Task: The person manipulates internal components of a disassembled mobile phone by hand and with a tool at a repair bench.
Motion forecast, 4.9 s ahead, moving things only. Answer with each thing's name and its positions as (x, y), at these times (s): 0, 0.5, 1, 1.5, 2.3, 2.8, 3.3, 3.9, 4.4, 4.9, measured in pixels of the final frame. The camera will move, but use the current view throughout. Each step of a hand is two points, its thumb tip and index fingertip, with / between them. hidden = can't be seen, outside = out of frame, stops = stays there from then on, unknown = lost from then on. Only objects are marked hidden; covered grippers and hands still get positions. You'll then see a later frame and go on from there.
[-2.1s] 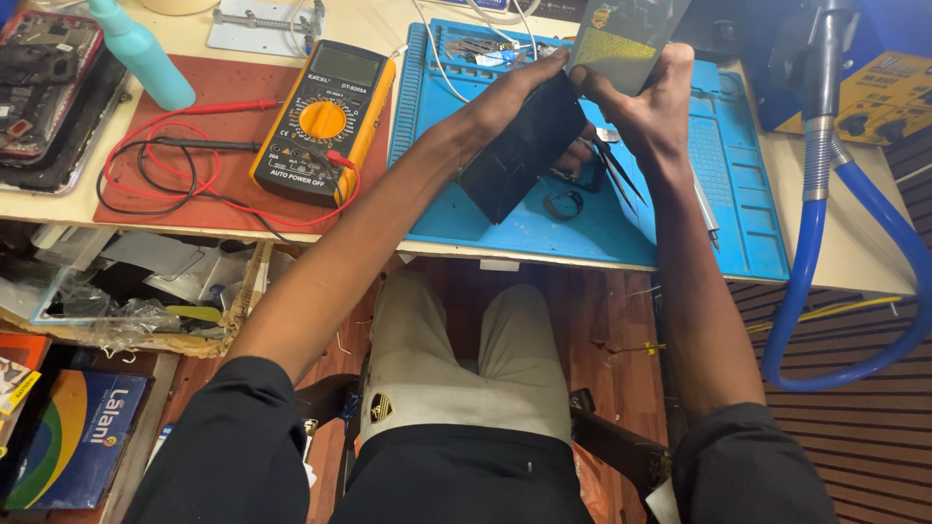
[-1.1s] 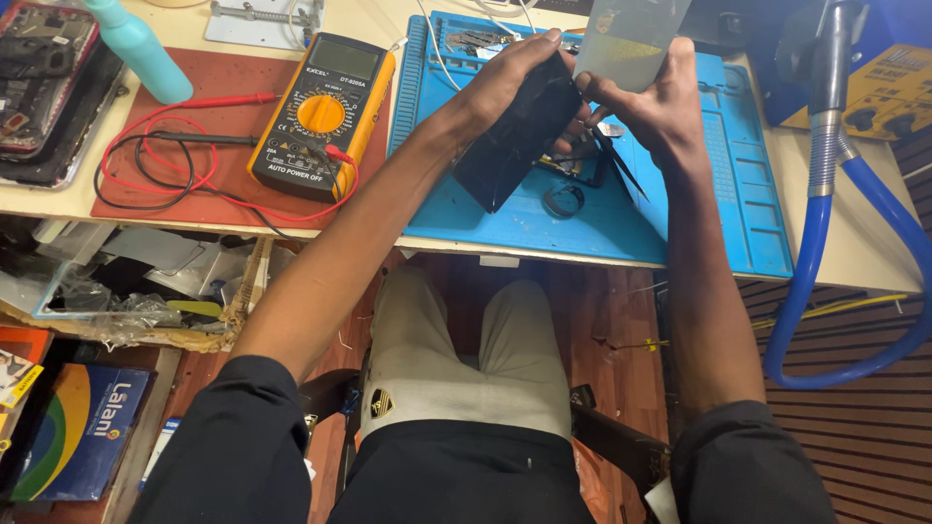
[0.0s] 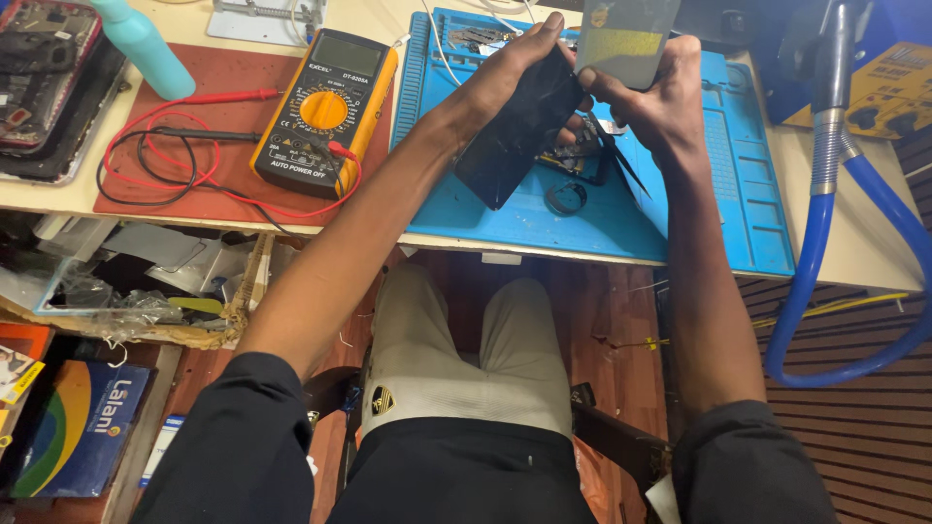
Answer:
printed screen protector backing card: (628, 25) (610, 12) (603, 3) (628, 6) outside outside outside outside outside outside
left hand: (552, 16)/(574, 63) outside/(570, 64) (548, 3)/(563, 70) (551, 22)/(566, 59) (539, 15)/(569, 54) (515, 5)/(577, 55) (545, 7)/(575, 53) (535, 7)/(564, 56) outside/(570, 46) (540, 2)/(569, 49)
right hand: (582, 74)/(592, 67) (584, 70)/(592, 39) (576, 63)/(587, 49) (583, 65)/(585, 51) (592, 63)/(598, 52) (604, 59)/(604, 49) (590, 63)/(593, 53) stops

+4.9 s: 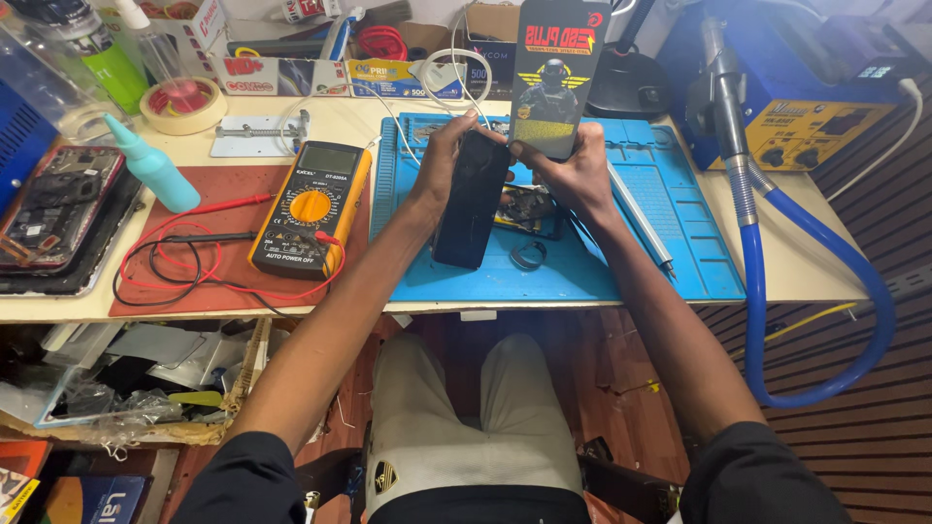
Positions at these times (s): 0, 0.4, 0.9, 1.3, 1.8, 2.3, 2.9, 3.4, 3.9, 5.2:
printed screen protector backing card: (556, 84) (554, 84) (563, 87) (552, 113) (558, 82) (563, 86) (575, 83) (553, 110) (559, 86) (579, 84)
left hand: (469, 111)/(501, 140) (472, 115)/(502, 143) (473, 116)/(505, 142) (474, 117)/(507, 145) (468, 116)/(499, 143) (479, 115)/(510, 148) (477, 113)/(513, 141) (478, 115)/(515, 148) (474, 113)/(508, 144) (473, 119)/(514, 161)
right hand: (512, 148)/(517, 142) (512, 149)/(518, 145) (518, 150)/(521, 147) (513, 154)/(516, 147) (509, 150)/(514, 151) (518, 153)/(524, 148) (531, 152)/(529, 143) (521, 155)/(524, 144) (513, 150)/(519, 143) (522, 145)/(528, 139)

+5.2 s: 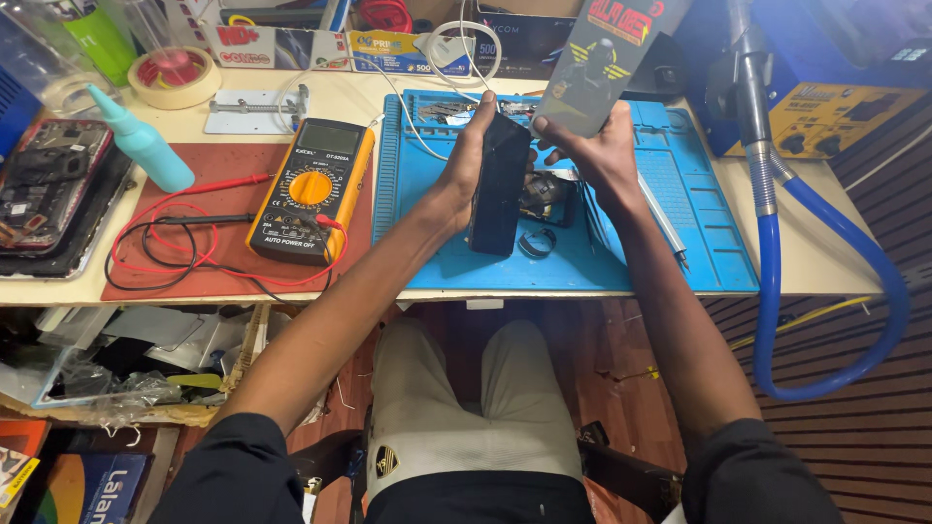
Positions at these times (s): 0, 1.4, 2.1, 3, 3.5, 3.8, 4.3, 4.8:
printed screen protector backing card: (601, 60) (604, 84) (605, 89) (598, 91) (600, 97) (595, 106) (633, 83) (626, 87)
left hand: (484, 95)/(526, 141) (477, 94)/(528, 127) (474, 98)/(523, 127) (473, 99)/(518, 130) (473, 104)/(518, 133) (464, 91)/(517, 117) (485, 90)/(544, 143) (495, 86)/(545, 147)
right hand: (537, 124)/(542, 119) (535, 135)/(544, 117) (533, 139)/(544, 114) (533, 143)/(543, 116) (534, 151)/(541, 127) (527, 161)/(538, 142) (545, 124)/(564, 96) (539, 131)/(561, 93)

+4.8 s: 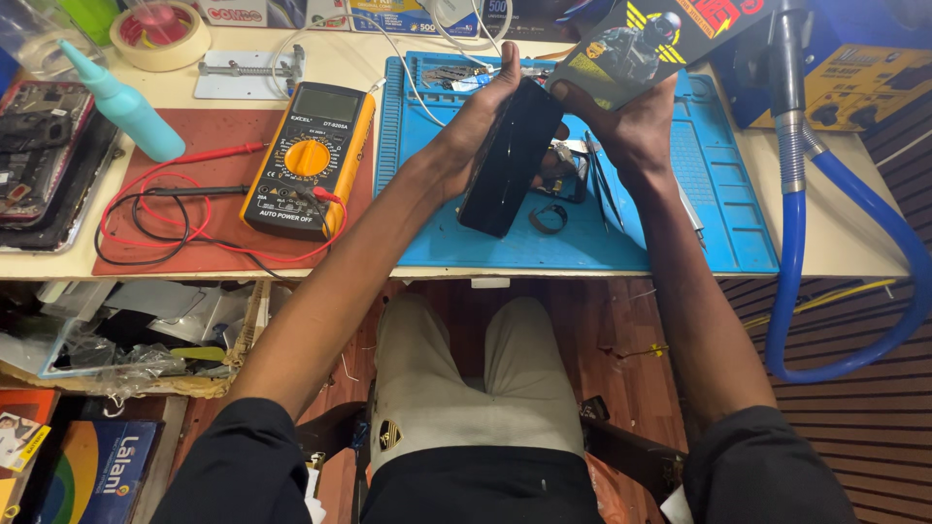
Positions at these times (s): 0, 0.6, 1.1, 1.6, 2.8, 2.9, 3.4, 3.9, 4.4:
black phone screen assembly: (511, 157) (505, 158) (500, 166) (499, 171) (504, 146) (504, 144) (526, 89) (541, 39) (494, 67)
printed screen protector backing card: (654, 42) (650, 43) (630, 35) (621, 43) (689, 32) (694, 34) (723, 20) (752, 18) (683, 46)
left hand: (507, 40)/(559, 111) (501, 47)/(553, 114) (517, 50)/(563, 132) (525, 65)/(572, 150) (527, 108)/(546, 132) (527, 102)/(546, 132) outside/(520, 46) (468, 12)/(493, 6) (515, 65)/(454, 23)
right hand: (553, 93)/(579, 50) (550, 96)/(575, 45) (552, 104)/(566, 72) (571, 109)/(579, 71) (585, 86)/(603, 54) (583, 85)/(602, 53) (622, 54)/(652, 21) (617, 47)/(647, 21) (562, 102)/(587, 77)

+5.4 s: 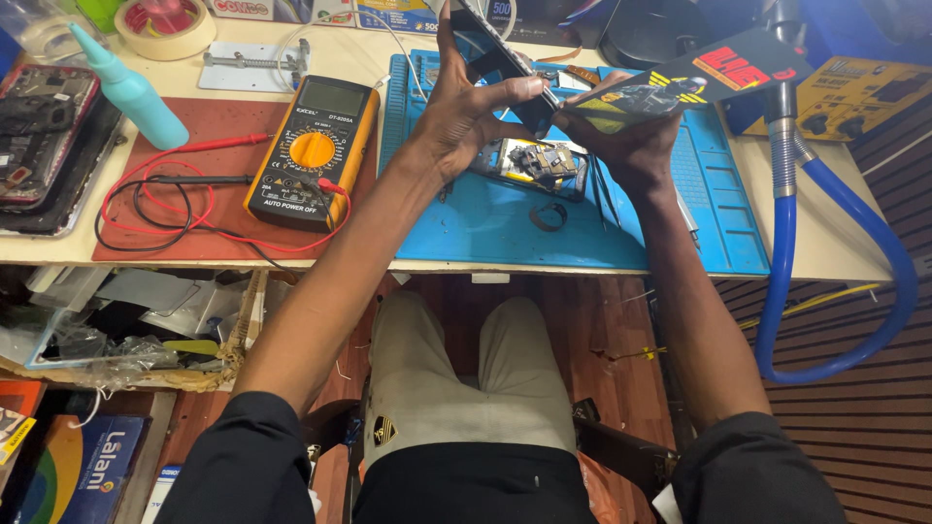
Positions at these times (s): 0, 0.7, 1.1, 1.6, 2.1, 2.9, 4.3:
black phone screen assembly: (501, 68) (500, 69) (490, 62) (488, 61) (484, 61) (477, 54) (507, 119)
printed screen protector backing card: (673, 87) (674, 95) (664, 109) (659, 111) (599, 138) (623, 120) (594, 58)
left hand: (531, 93)/outside (531, 95)/(440, 5) (524, 87)/(426, 11) (526, 87)/(420, 12) (526, 88)/(413, 10) (528, 87)/outside (460, 29)/(539, 45)
right hand: (557, 121)/(577, 101) (556, 122)/(576, 107) (559, 116)/(578, 101) (556, 113)/(579, 94) (548, 108)/(566, 99) (557, 109)/(573, 92) (552, 132)/(552, 118)

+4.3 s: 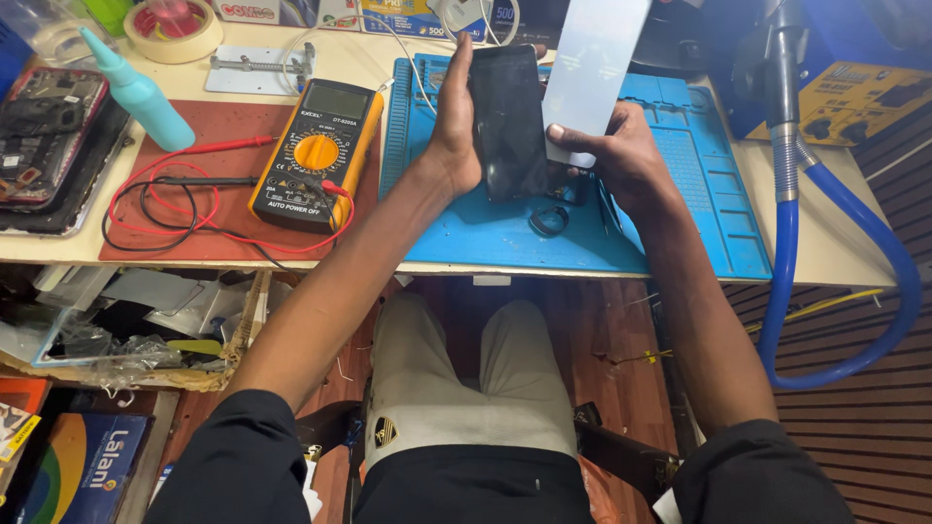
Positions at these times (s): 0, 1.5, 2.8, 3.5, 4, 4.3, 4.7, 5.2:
black phone screen assembly: (508, 122) (486, 113) (510, 71) (509, 170) (518, 161) stops
printed screen protector backing card: (594, 63) (578, 85) (607, 54) (536, 49) (554, 42) (554, 44) (555, 48) (560, 54)
left hand: (462, 34)/(540, 50) (421, 31)/(497, 40) (426, 47)/(484, 16) (495, 51)/(572, 103) (545, 71)/(577, 134) (550, 68)/(581, 126) (542, 68)/(577, 127) (527, 62)/(581, 116)
right hand: (552, 135)/(553, 121) (534, 147)/(536, 125) (580, 97)/(577, 83) (555, 112)/(558, 99) (571, 101)/(567, 89) (575, 99)/(571, 90) stops

